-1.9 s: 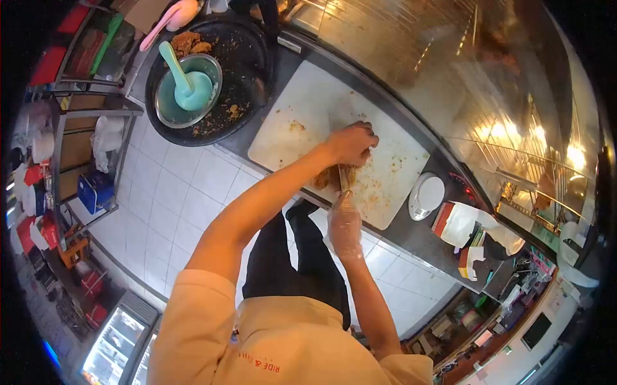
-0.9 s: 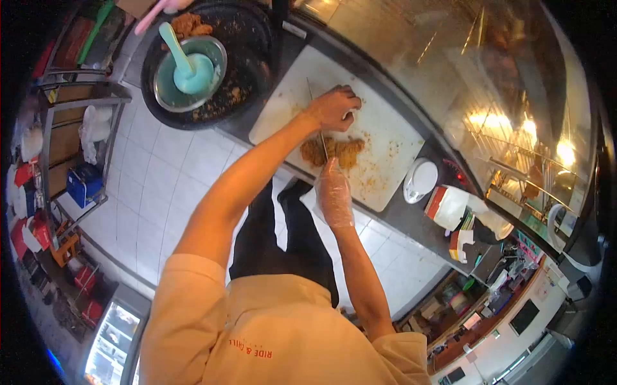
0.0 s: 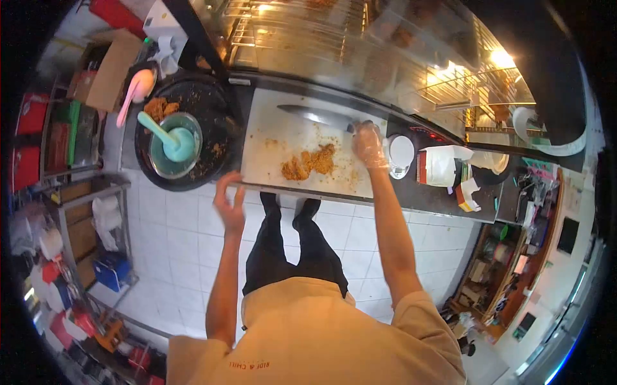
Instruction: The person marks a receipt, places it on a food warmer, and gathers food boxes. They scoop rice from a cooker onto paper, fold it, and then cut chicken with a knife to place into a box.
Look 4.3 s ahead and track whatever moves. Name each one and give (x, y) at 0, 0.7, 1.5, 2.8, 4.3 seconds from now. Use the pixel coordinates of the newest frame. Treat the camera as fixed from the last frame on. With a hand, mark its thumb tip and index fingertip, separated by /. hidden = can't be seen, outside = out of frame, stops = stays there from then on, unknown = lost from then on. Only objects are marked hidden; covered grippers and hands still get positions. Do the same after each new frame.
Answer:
kitchen knife with white handle: (326, 117) (341, 122) stops
fried chicken fillet: (308, 163) (311, 157) (504, 233) (465, 204) (474, 209)
left hand: (241, 189)/(238, 179) (242, 219)/(242, 210) (474, 210)/(480, 200) (457, 219)/(462, 212) (405, 213)/(401, 208)
right hand: (349, 137)/(357, 122) (302, 151)/(304, 143) (504, 229)/(501, 226) (464, 205)/(464, 199) (444, 217)/(444, 210)

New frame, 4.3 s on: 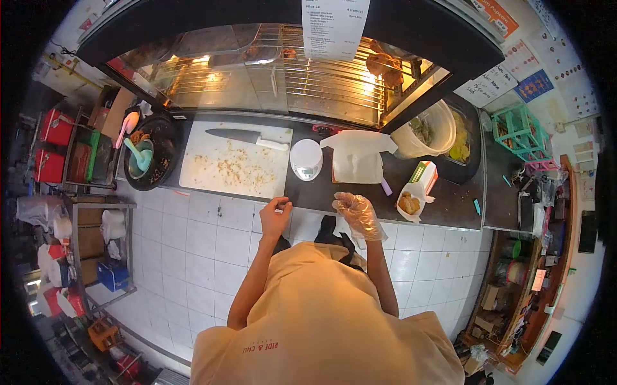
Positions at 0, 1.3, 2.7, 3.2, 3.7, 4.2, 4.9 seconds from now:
left hand: (290, 204)/(287, 199) (288, 204)/(285, 198) (320, 216)/(316, 211) (308, 302)/(307, 303) (287, 307)/(292, 307) (259, 305)/(266, 306) (246, 319)/(252, 320)
right hand: (336, 205)/(338, 199) (333, 206)/(336, 197) (374, 206)/(373, 202) (362, 206)/(360, 197) (349, 209)/(348, 202) (321, 234)/(321, 229) (318, 235)/(317, 230)

